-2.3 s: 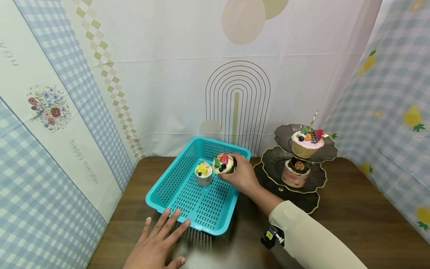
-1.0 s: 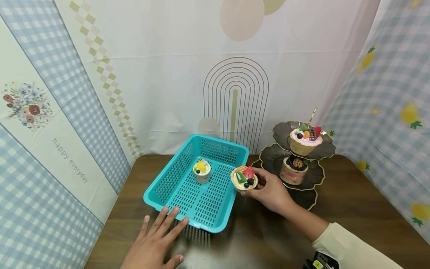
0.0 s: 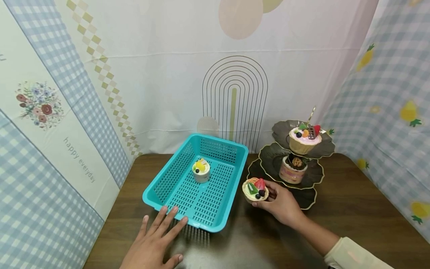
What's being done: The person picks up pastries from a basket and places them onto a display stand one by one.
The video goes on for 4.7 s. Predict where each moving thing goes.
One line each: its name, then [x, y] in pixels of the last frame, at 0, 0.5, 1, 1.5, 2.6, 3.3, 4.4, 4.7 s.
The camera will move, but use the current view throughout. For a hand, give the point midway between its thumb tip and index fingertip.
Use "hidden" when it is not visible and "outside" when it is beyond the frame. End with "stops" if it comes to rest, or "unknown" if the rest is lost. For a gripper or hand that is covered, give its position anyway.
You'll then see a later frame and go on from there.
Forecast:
small cream tart with strawberry and berries: [255, 191] [259, 190] [264, 185] [267, 183] stops
right hand: [258, 191] [262, 191] [267, 187] [272, 183] [277, 187] [262, 196] [221, 175] [218, 174]

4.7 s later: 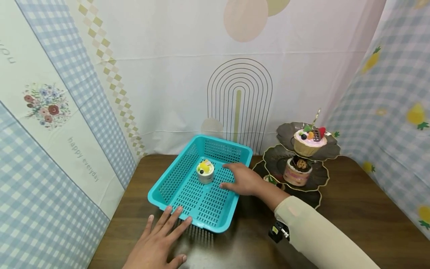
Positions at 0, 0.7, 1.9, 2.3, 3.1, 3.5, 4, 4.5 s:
round cup cake with yellow fruit topping: [206, 172] [206, 172] [205, 171] [205, 171] [205, 172] [203, 169] [204, 165] [214, 167]
right hand: [222, 175] [215, 171] [211, 172] [209, 172] [208, 171] [206, 170] [207, 166] [218, 166]

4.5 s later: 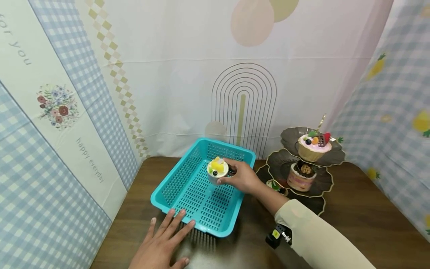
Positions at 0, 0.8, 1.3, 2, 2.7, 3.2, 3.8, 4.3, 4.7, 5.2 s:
round cup cake with yellow fruit topping: [218, 170] [235, 181] [246, 189] [260, 199] [274, 210] [281, 211] [288, 210] [295, 207] [299, 206] [301, 202]
right hand: [221, 169] [239, 179] [249, 186] [265, 197] [279, 207] [285, 209] [293, 209] [301, 207] [303, 206] [306, 205]

